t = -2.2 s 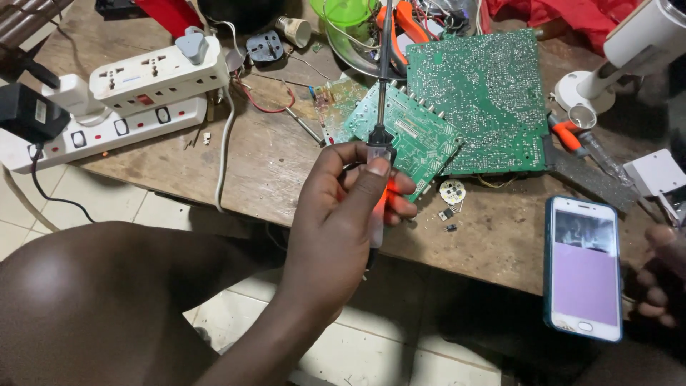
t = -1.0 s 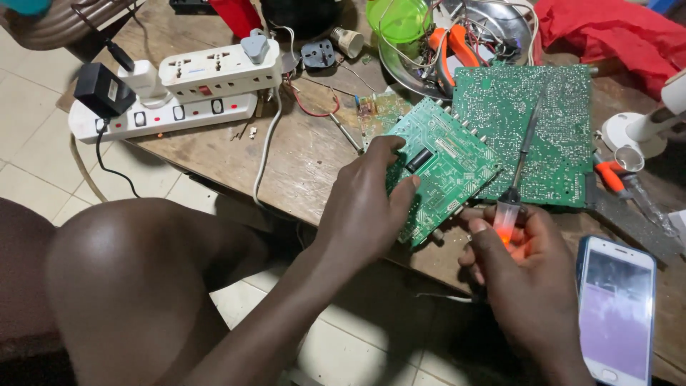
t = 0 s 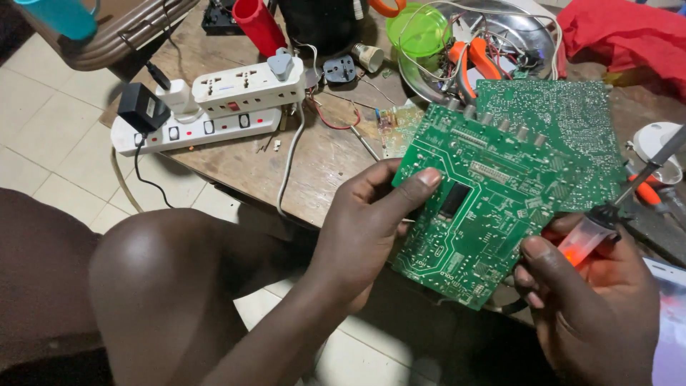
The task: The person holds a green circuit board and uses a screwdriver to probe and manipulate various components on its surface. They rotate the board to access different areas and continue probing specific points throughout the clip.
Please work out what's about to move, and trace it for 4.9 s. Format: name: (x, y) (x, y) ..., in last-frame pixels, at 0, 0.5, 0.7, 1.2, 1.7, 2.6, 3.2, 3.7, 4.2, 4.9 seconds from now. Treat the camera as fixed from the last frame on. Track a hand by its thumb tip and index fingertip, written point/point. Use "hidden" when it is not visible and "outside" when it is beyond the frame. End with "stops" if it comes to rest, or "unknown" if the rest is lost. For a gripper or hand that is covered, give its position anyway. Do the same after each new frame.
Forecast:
soldering iron with glowing red handle: (603, 217) (584, 216) (584, 217) (491, 244) (479, 245) (467, 248) (464, 247) (470, 244) (473, 232) (570, 217)
green circuit board with yellow transformer and blue port: (482, 206) (479, 201) (473, 193) (428, 163) (422, 157) (413, 158) (408, 165) (409, 171) (424, 188) (478, 182)
left hand: (434, 178)/(434, 173) (404, 169)/(424, 162) (408, 169)/(425, 157) (382, 148)/(397, 128) (378, 147)/(387, 125) (385, 152)/(388, 120) (382, 152)/(383, 131) (386, 154)/(384, 139) (412, 176)/(389, 150) (437, 183)/(450, 168)
right hand: (528, 239)/(550, 231) (522, 240)/(540, 233) (523, 230)/(533, 227) (486, 259)/(480, 249) (474, 263)/(472, 258) (463, 266)/(459, 279) (459, 265)/(453, 267) (464, 262)/(464, 261) (412, 288)/(456, 228) (496, 254)/(532, 219)

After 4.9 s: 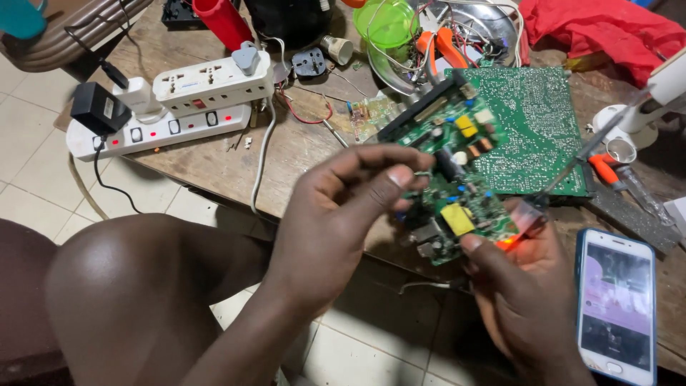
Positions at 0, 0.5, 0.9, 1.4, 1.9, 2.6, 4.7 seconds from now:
soldering iron with glowing red handle: (537, 200) (543, 197) (538, 196) (551, 196) (513, 207) (532, 205) hidden
green circuit board with yellow transformer and blue port: (450, 172) (431, 196) (420, 179) (423, 168) (392, 133) (433, 168) (410, 108)
left hand: (405, 174)/(417, 158) (383, 166)/(389, 162) (369, 161)/(376, 152) (379, 186)/(361, 135) (361, 157)/(346, 123) (385, 162)/(399, 158) (357, 134)/(355, 110)
right hand: (470, 241)/(503, 205) (494, 255)/(501, 206) (503, 225)/(500, 206) (488, 230)/(505, 206) (504, 221)/(479, 215) (477, 243)/(494, 221) (636, 375)/(632, 308)

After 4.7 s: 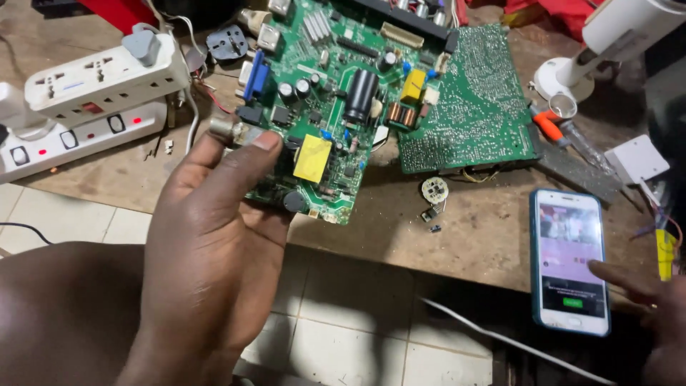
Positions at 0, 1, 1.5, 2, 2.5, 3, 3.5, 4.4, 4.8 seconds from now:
soldering iron with glowing red handle: hidden outside (602, 301) (517, 252) (434, 205) (414, 241) (415, 247) (418, 255) (420, 253)
green circuit board with yellow transformer and blue port: (332, 96) (309, 97) (297, 95) (306, 104) (316, 108) (317, 127) (326, 139) (323, 143) (321, 144)
left hand: (270, 136)/(270, 105) (243, 138)/(239, 99) (255, 144)/(242, 114) (285, 160)/(252, 124) (253, 137)/(246, 128) (247, 136)/(252, 128) (266, 139)/(293, 134) (283, 149)/(296, 151) (276, 146)/(287, 150)
right hand: (593, 326)/(584, 263) (666, 295)/(595, 287) unknown

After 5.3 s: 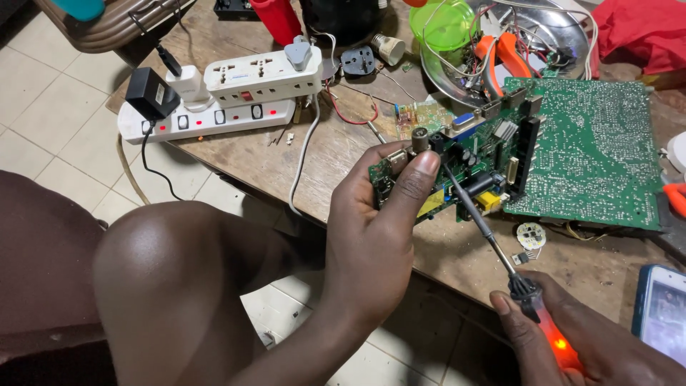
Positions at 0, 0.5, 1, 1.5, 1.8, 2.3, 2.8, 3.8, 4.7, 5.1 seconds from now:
soldering iron with glowing red handle: (522, 288) (518, 295) (520, 293) (513, 293) (512, 294) (510, 293) (510, 292) (664, 342) (630, 317) (633, 316)
green circuit board with yellow transformer and blue port: (463, 159) (471, 149) (477, 150) (471, 149) (470, 148) (466, 149) (479, 148) (477, 286) (474, 224) (483, 223)
left hand: (428, 160)/(431, 158) (434, 161)/(437, 158) (439, 162)/(434, 145) (435, 164)/(435, 146) (435, 164)/(434, 142) (429, 162)/(428, 144) (407, 145)/(420, 141) (454, 206)/(461, 200) (391, 140)/(428, 132) (411, 160)/(448, 151)
right hand: (525, 327)/(509, 271) (515, 304)/(494, 287) (504, 311)/(495, 272) (508, 321)/(499, 275) (512, 328)/(511, 275) (503, 293)/(513, 272) (506, 289)/(502, 262) (581, 309)/(640, 343) (527, 299)/(589, 316) (528, 298)/(594, 323)

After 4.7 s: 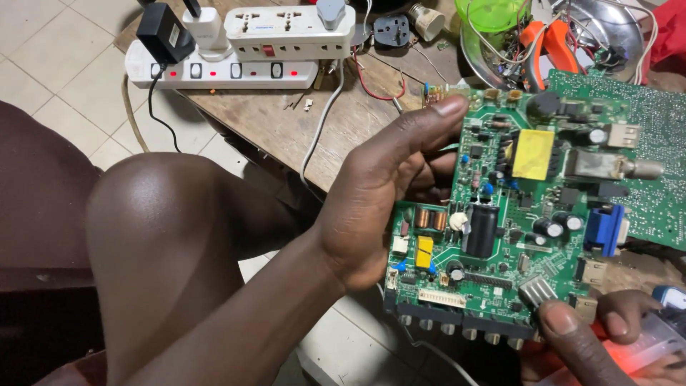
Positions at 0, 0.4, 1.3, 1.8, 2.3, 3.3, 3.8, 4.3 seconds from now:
soldering iron with glowing red handle: (656, 338) (661, 338) (663, 347) (663, 350) (668, 356) (538, 314) (536, 319) (536, 320)
green circuit board with yellow transformer and blue port: (509, 220) (520, 220) (522, 221) (531, 221) (509, 201) (461, 120) (465, 120) (457, 120)
left hand: (452, 109)/(481, 111) (466, 137)/(501, 134) (463, 152)/(495, 135) (448, 137)/(471, 114) (461, 138)/(492, 131) (425, 116)/(431, 48) (428, 120)/(436, 58) (418, 113)/(434, 56)
right hand: (544, 305)/(609, 331) (546, 304)/(615, 339) (553, 305)/(621, 336) (565, 306)/(626, 330) (580, 296)/(596, 303) (513, 341)/(512, 341) (521, 304)/(533, 359) (518, 324)/(518, 347)

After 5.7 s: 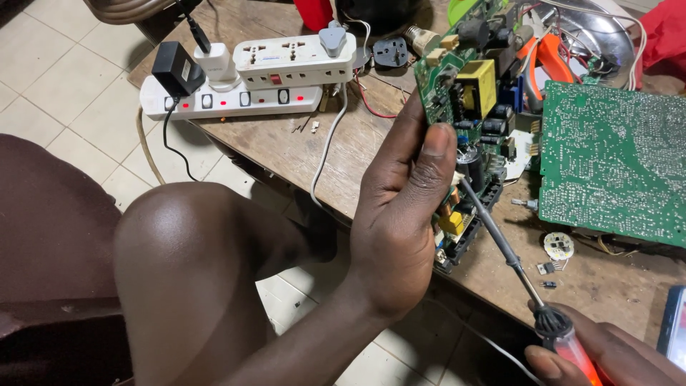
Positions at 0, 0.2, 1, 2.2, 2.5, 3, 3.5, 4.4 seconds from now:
soldering iron with glowing red handle: (551, 323) (550, 324) (548, 329) (553, 332) (555, 332) (555, 332) (604, 333) outside
green circuit board with yellow transformer and blue port: (469, 137) (470, 138) (480, 138) (475, 147) (478, 147) (484, 151) (478, 153) (574, 251)
left hand: (442, 140)/(445, 77) (444, 142)/(448, 77) (455, 144)/(465, 72) (433, 141)/(443, 107) (423, 147)/(411, 121) (436, 145)/(429, 120) (426, 148)/(413, 124) (514, 195)/(494, 171)
right hand: (533, 324)/(545, 358) (534, 320)/(547, 360) (553, 356)/(531, 308) (541, 347)/(524, 326) (536, 360)/(526, 317) (532, 358)/(524, 319) unknown

